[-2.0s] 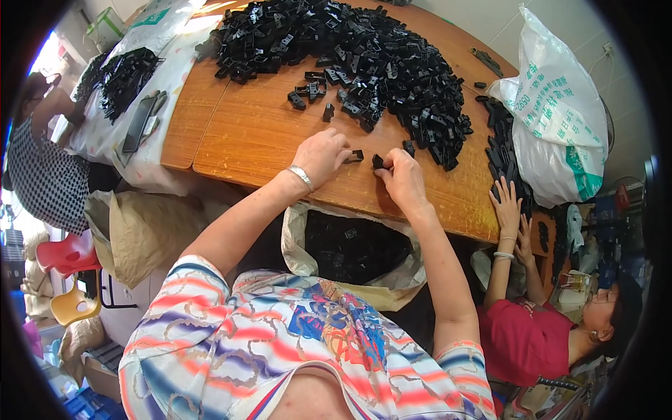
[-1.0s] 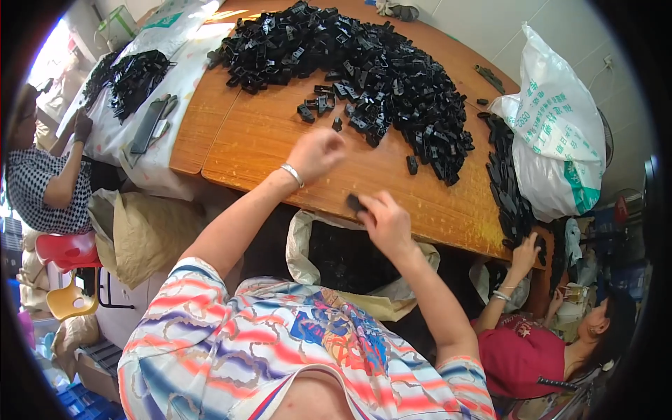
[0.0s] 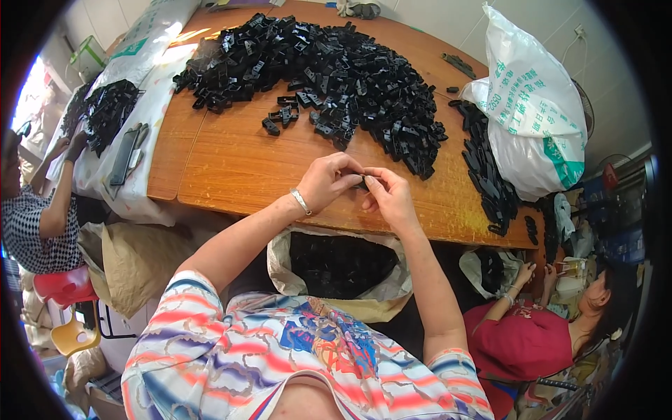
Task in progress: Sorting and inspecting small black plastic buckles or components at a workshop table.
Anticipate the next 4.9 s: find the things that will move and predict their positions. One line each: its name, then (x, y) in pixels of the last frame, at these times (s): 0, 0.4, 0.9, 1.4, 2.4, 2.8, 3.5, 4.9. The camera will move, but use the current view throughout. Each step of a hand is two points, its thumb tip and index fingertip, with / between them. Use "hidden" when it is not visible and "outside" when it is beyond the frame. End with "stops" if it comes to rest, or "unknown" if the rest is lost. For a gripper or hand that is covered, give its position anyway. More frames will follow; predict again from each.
black plastic buckle insert: (366, 183) (367, 174) (349, 184) hidden hidden hidden hidden hidden
black plastic buckle insert: hidden hidden hidden hidden (369, 166) (365, 186) (352, 192) hidden
left hand: (359, 178)/(358, 170) (340, 180)/(342, 160) (340, 184)/(340, 173) (329, 134)/(334, 131) (351, 197)/(351, 177) (356, 184)/(358, 171) (340, 195)/(341, 182) (330, 173)/(328, 159)
right hand: (366, 180)/(362, 173) (367, 182)/(370, 169) (353, 191)/(352, 173) (359, 240)/(361, 229) (374, 173)/(378, 163) (362, 188)/(362, 169) (356, 199)/(356, 182) (356, 168)/(362, 166)

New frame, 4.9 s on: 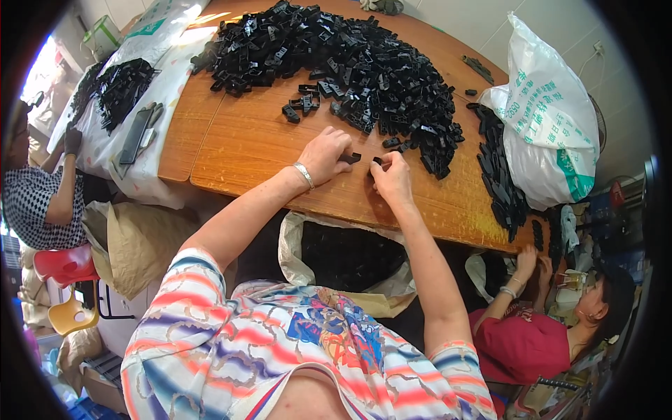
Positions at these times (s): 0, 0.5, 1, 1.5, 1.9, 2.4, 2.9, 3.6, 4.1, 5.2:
black plastic buckle frame: (351, 159) (348, 161) (347, 163) (345, 161) (356, 227) hidden hidden hidden hidden hidden
black plastic buckle insert: (379, 162) (367, 178) (357, 162) (349, 165) (362, 230) hidden hidden hidden hidden hidden
black plastic buckle insert: hidden (396, 157) (396, 157) (396, 157) (396, 157) (398, 157) (382, 180) (383, 187) (363, 170) hidden
left hand: (346, 165)/(345, 151) (341, 169)/(344, 151) (341, 167)/(341, 154) (342, 167)/(342, 154) (337, 126)/(339, 114) (343, 135)/(343, 129) (350, 170)/(361, 152) (344, 170)/(346, 157) (347, 172)/(347, 160) (348, 119)/(340, 107)
right hand: (372, 162)/(378, 160) (376, 183)/(380, 175) (358, 167)/(361, 158) (356, 176)/(356, 160) (370, 232)/(370, 219) (394, 161)/(401, 149) (384, 180)/(383, 168) (385, 188)/(390, 174) (362, 176)/(364, 161) (366, 141)/(360, 132)

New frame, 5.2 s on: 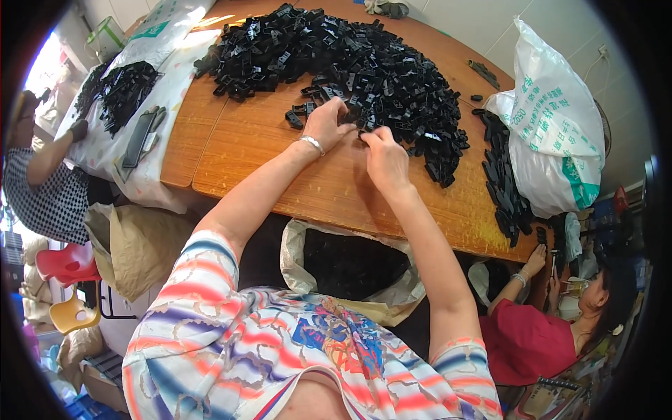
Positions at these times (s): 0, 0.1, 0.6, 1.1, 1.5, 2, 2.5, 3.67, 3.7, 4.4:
black plastic buckle frame: (345, 119) (344, 126) (345, 165) (340, 169) (332, 168) (337, 177) hidden hidden hidden hidden
black plastic buckle insert: (363, 135) (365, 144) (370, 185) (370, 183) (343, 168) (342, 179) hidden hidden hidden hidden
black plastic buckle frame: (294, 120) (294, 120) (294, 120) (294, 120) (294, 120) (294, 120) (296, 123) (348, 170) (348, 170) (339, 171)
black plastic buckle insert: hidden hidden hidden hidden hidden hidden hidden (360, 169) (360, 169) (346, 175)
left hand: (351, 125)/(344, 112) (351, 132)/(345, 119) (349, 175)/(344, 157) (334, 179)/(331, 165) (328, 175)/(327, 159) (331, 181)/(330, 168) (295, 131)/(296, 123) (348, 167)/(346, 157) (346, 169)/(344, 157) (336, 176)/(335, 166)
right hand: (369, 148)/(364, 139) (368, 140)/(363, 134) (370, 173)/(380, 171) (372, 189)/(374, 179) (342, 173)/(344, 162) (349, 187)/(345, 175) (390, 194)/(388, 187) (358, 176)/(359, 163) (358, 176)/(359, 163) (353, 179)/(349, 167)

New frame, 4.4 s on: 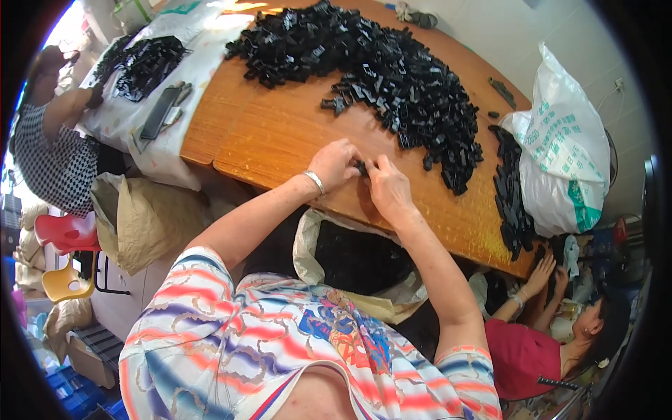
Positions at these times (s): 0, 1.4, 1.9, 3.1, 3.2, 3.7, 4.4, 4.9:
black plastic buckle insert: hidden (378, 157) (357, 155) hidden hidden hidden hidden hidden
black plastic buckle frame: hidden (364, 113) (364, 113) (367, 136) (365, 145) (357, 145) (359, 153) hidden
black plastic buckle insert: hidden (401, 144) (401, 144) (404, 147) (403, 146) (367, 146) (364, 157) hidden
left hand: (355, 172)/(355, 161) (346, 160)/(349, 144) (340, 156)/(341, 146) (363, 128)/(361, 126) (362, 135)/(360, 131) (354, 152)/(356, 139) (355, 159)/(357, 148) (343, 106)/(344, 100)
right hand: (372, 176)/(368, 164) (379, 164)/(381, 152) (357, 161)/(355, 149) (404, 153)/(406, 141) (402, 153)/(405, 142) (367, 152)/(367, 141) (365, 167)/(365, 151) (388, 225)/(390, 218)

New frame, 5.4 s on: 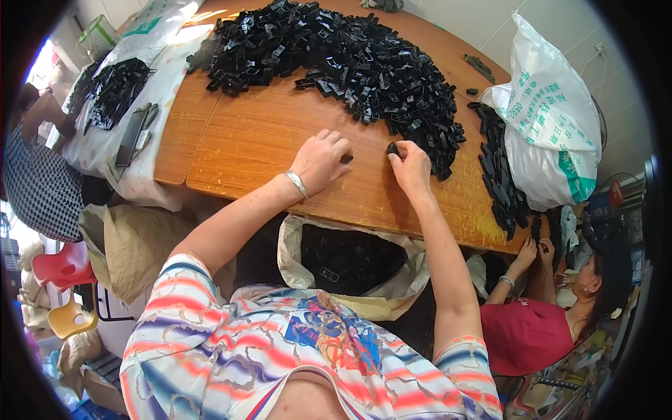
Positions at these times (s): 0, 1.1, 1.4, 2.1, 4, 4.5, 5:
black plastic buckle frame: (345, 159) (342, 160) (336, 158) (341, 207) hidden hidden hidden
black plastic buckle insert: (394, 150) (363, 151) (345, 158) (346, 211) hidden hidden hidden
left hand: (344, 165)/(346, 154) (334, 167)/(329, 142) (335, 169)/(330, 154) (338, 151)/(338, 134) (332, 156)/(332, 143) (316, 94)/(328, 86) (328, 105)/(329, 100)
right hand: (391, 153)/(397, 145) (364, 161)/(364, 146) (352, 162)/(347, 149) (351, 217)/(350, 202) (345, 156)/(340, 144) (358, 248)/(356, 234) (359, 118)/(355, 112)

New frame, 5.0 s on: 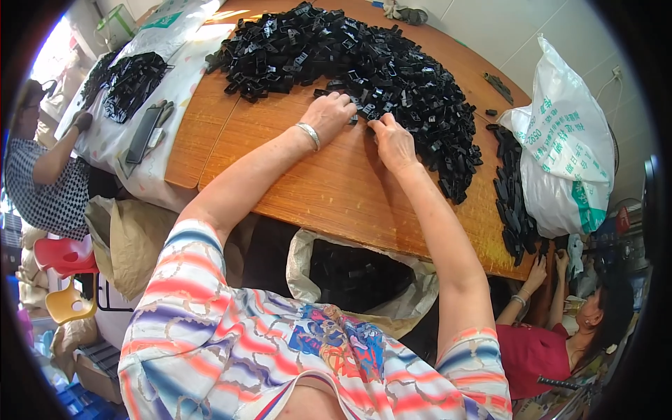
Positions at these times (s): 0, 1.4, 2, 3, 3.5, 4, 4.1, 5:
black plastic buckle frame: (352, 120) (344, 141) (358, 261) hidden hidden hidden hidden hidden
black plastic buckle insert: (373, 127) (352, 147) (366, 266) hidden hidden hidden hidden hidden
black plastic buckle frame: hidden hidden hidden (345, 152) (338, 176) (346, 183) (344, 185) (348, 216)
black plastic buckle insert: hidden hidden hidden (375, 180) (378, 183) (378, 201) (377, 200) (355, 221)
left hand: (345, 118)/(347, 112) (343, 149)/(344, 137) (372, 100)/(380, 82) (346, 158)/(357, 140) (334, 178)/(337, 168) (343, 187)/(341, 176) (341, 189)/(341, 177) (345, 185)/(344, 172)
right hand: (375, 133)/(372, 126) (355, 154)/(352, 140) (367, 273)/(366, 257) (362, 261)/(361, 253) (380, 189)/(384, 178) (376, 206)/(382, 194) (374, 206)/(380, 194) (357, 227)/(356, 210)

